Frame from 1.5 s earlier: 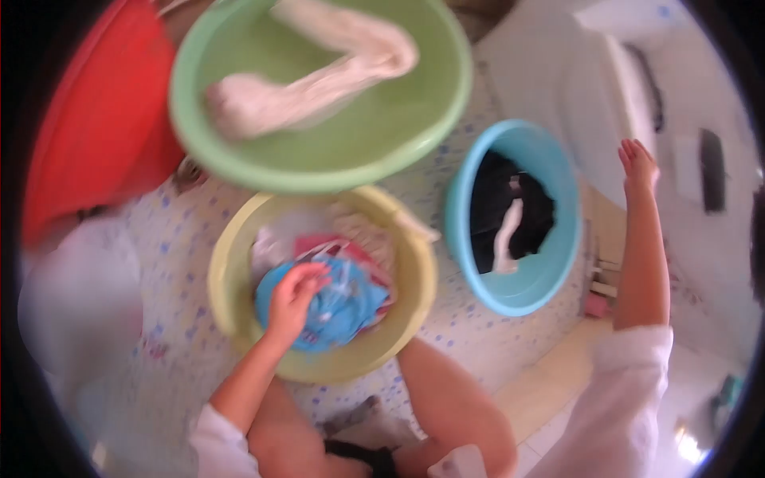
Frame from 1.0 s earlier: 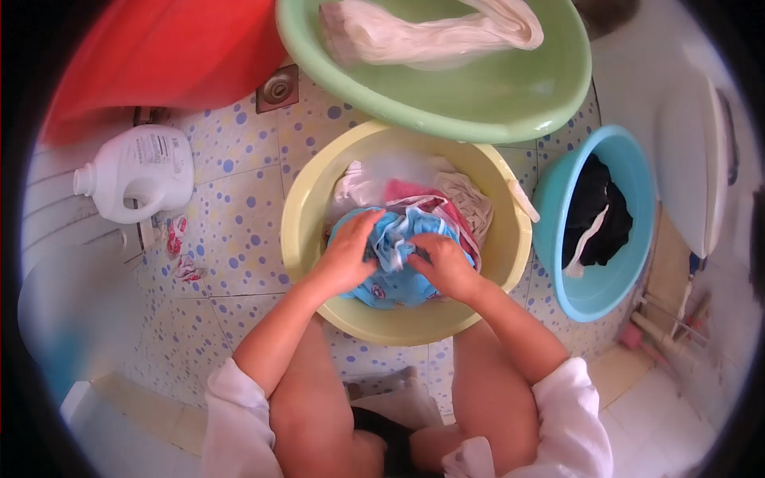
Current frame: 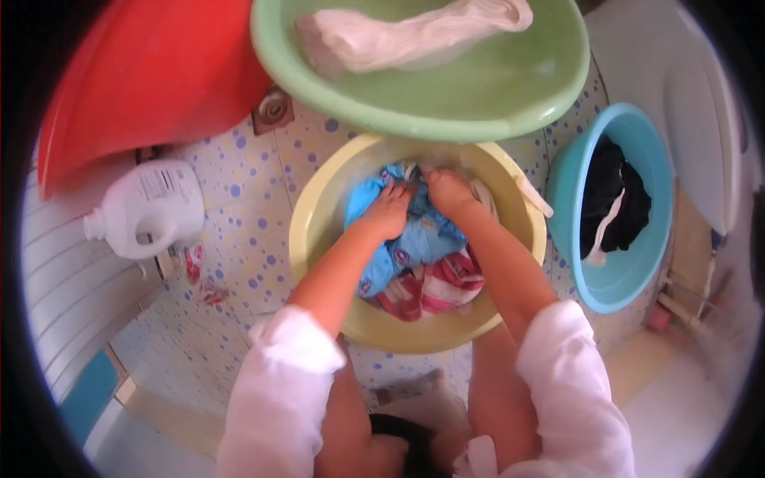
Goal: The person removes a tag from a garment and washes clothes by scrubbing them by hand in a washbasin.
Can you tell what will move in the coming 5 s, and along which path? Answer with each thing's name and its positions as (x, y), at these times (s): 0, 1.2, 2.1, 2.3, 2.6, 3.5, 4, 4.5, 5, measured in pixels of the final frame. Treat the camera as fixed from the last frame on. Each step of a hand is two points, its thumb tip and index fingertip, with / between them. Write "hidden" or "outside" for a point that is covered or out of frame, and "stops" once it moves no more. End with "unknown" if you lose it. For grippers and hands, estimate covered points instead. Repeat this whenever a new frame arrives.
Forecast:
blue cartoon-print garment: (404, 233) (398, 191) (409, 190) (393, 191) (397, 201) (424, 225) (397, 230) hidden hidden
thin white soap bar: (534, 197) (534, 197) (534, 197) (534, 197) (534, 197) (534, 197) (534, 197) (546, 182) hidden
left hand: (409, 213)/(409, 180) (396, 237)/(398, 202) (387, 227)/(372, 189) (393, 231)/(398, 197) (391, 208)/(402, 202) (389, 232)/(354, 176) unknown
right hand: (432, 182)/(426, 171) (430, 206)/(424, 192) (447, 195)/(440, 168) (436, 198)/(425, 177) (404, 250)/(399, 238) (479, 228)/(465, 220) (388, 311)/(373, 266) (529, 193)/(539, 175) (403, 220)/(389, 191)

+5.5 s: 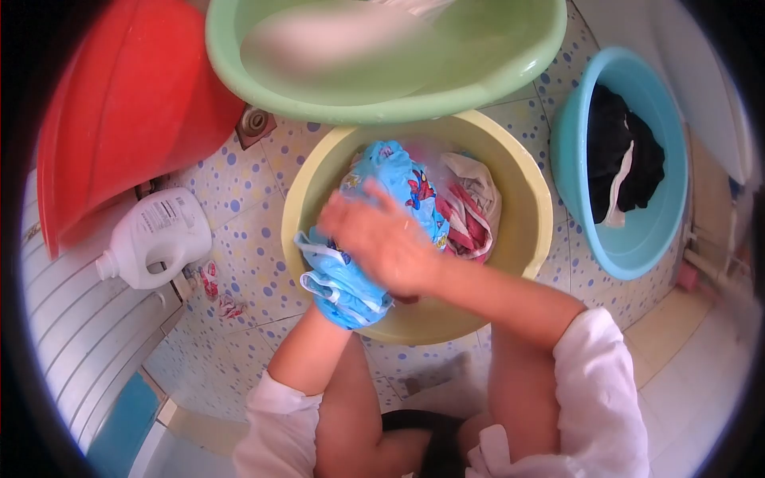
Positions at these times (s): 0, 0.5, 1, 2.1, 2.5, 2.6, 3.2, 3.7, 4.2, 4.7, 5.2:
blue cartoon-print garment: hidden (416, 252) (352, 237) (341, 233) (349, 229) (364, 241) (361, 246) (374, 249) (373, 242) (400, 215) (385, 246)
thin white soap bar: hidden hidden hidden hidden (358, 225) (371, 234) hidden hidden hidden (380, 246) hidden
right hand: (354, 241)/(330, 219) (451, 175)/(414, 181) (362, 229)/(360, 189) (407, 227)/(399, 193) (404, 190)/(405, 160) (396, 213)/(390, 180) (357, 241)/(370, 243) (366, 244)/(378, 244) (397, 216)/(385, 189) (346, 317)/(327, 314) (430, 155)/(427, 148)

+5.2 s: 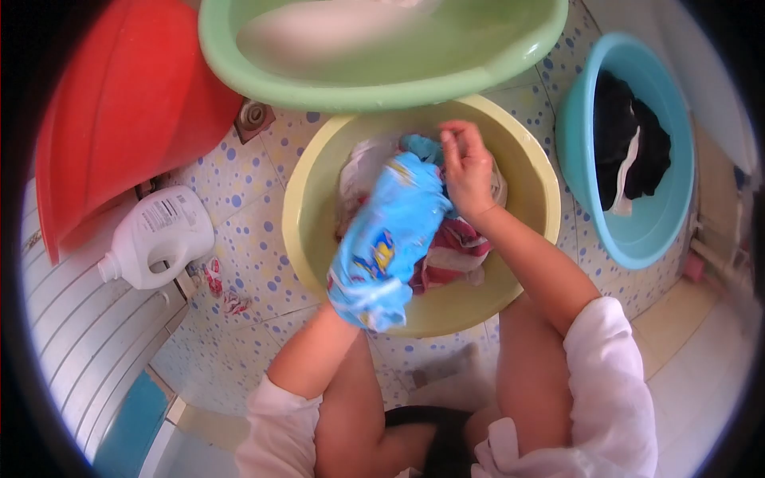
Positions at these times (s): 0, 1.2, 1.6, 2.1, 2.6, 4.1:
blue cartoon-print garment: (388, 237) (486, 183) (384, 198) (395, 204) (398, 209) (401, 204)
right hand: (433, 141)/(429, 135) (553, 134)/(529, 111) (377, 299)/(366, 283) (352, 245)/(358, 239) (367, 251)/(373, 240) (511, 137)/(521, 105)

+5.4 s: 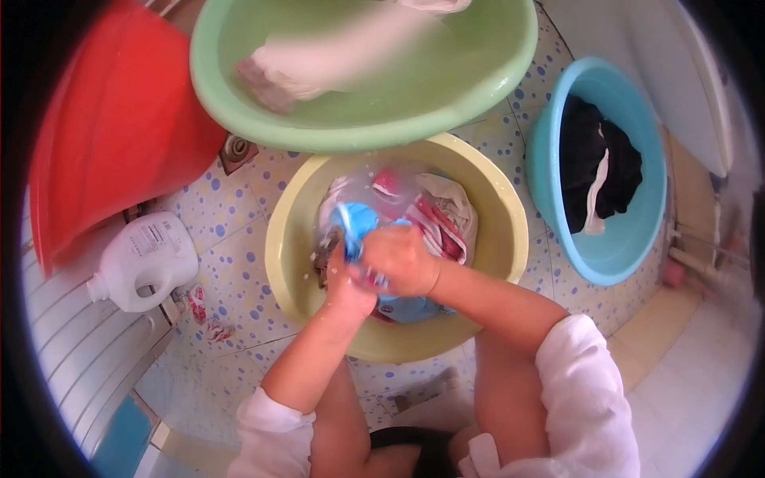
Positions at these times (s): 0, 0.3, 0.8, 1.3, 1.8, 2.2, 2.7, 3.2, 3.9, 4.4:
blue cartoon-print garment: (373, 245) (396, 257) (386, 243) (389, 251) (393, 249) (391, 250) (385, 248) (344, 248) (384, 269) (354, 254)
thin white soap bar: hidden hidden hidden (528, 158) (491, 185) (500, 182) stops
left hand: (350, 235)/(370, 221) (359, 236)/(357, 220) (349, 234)/(341, 213) (354, 239)/(349, 219) (357, 237)/(352, 217) (357, 237)/(353, 218) (348, 237)/(342, 217) (276, 221)/(283, 189) (334, 231)/(364, 226) (301, 224)/(322, 202)
right hand: (356, 284)/(364, 276) (400, 221)/(404, 211) (484, 132)/(488, 120) (527, 174)/(519, 158) (504, 186)/(500, 178) (513, 178)/(505, 166) (501, 202)/(520, 169) (356, 234)/(353, 219) (357, 226)/(366, 227) (358, 278)/(350, 254)

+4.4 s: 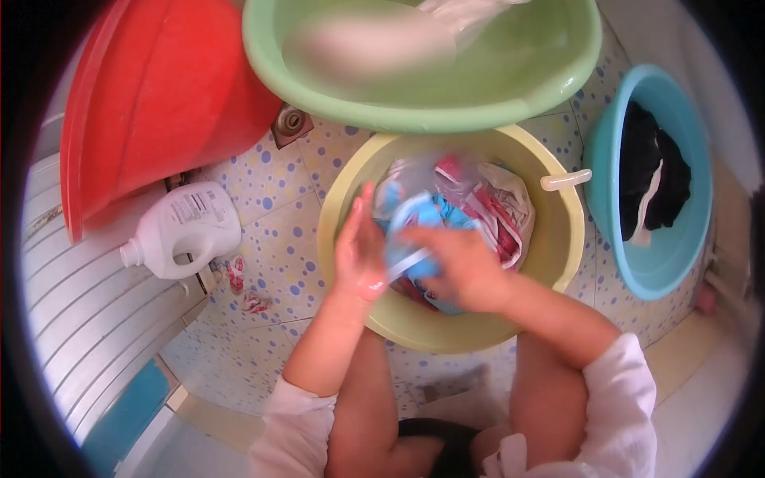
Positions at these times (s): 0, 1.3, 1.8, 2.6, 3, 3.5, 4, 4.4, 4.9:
blue cartoon-print garment: (418, 239) (398, 197) (392, 209) (398, 218) (447, 310) (420, 403) (436, 476) (401, 445) (383, 457)
left hand: (363, 202)/(385, 182) (300, 196)/(325, 174) (381, 220)/(395, 209) (284, 212)/(316, 200) (366, 266)/(428, 268) (405, 343)/(449, 323) (338, 422)/(419, 444) (404, 410)/(429, 411) (287, 404)/(359, 371)
right hand: (419, 264)/(416, 238) (447, 214)/(442, 185) (390, 252)/(399, 253) (473, 212)/(458, 194) (353, 373)/(368, 355) outside/(450, 461) outside outside outside

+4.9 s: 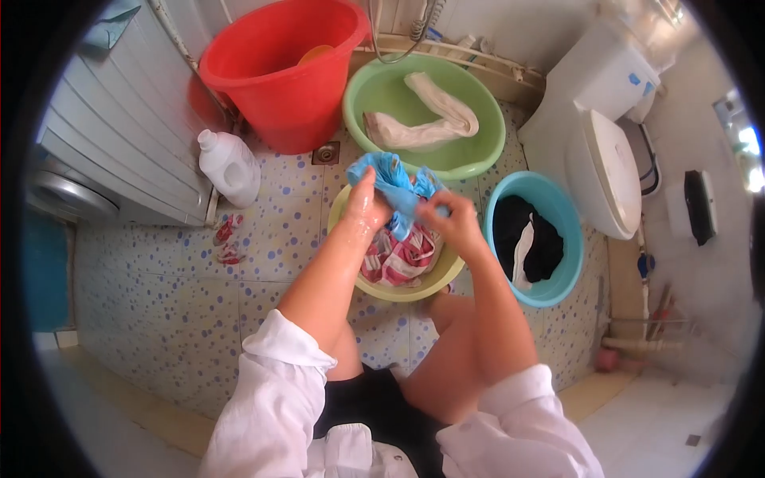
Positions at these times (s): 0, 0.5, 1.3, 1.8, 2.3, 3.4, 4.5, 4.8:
blue cartoon-print garment: (397, 186) (393, 176) (411, 225) (435, 174) (422, 190) (406, 191) (415, 220) (413, 218)
left hand: (375, 164)/(400, 162) (361, 153)/(384, 149) (413, 188)/(423, 188) (393, 154)/(408, 161) (416, 184)/(427, 181) (410, 189)/(418, 187) (398, 176)/(414, 182) (394, 182)/(410, 188)
right hand: (424, 203)/(432, 207) (436, 174)/(423, 175) (411, 195)/(415, 201) (416, 186)/(430, 169) (408, 189)/(422, 175) (402, 200)/(407, 185) (407, 187)/(417, 187) (417, 193)/(421, 195)

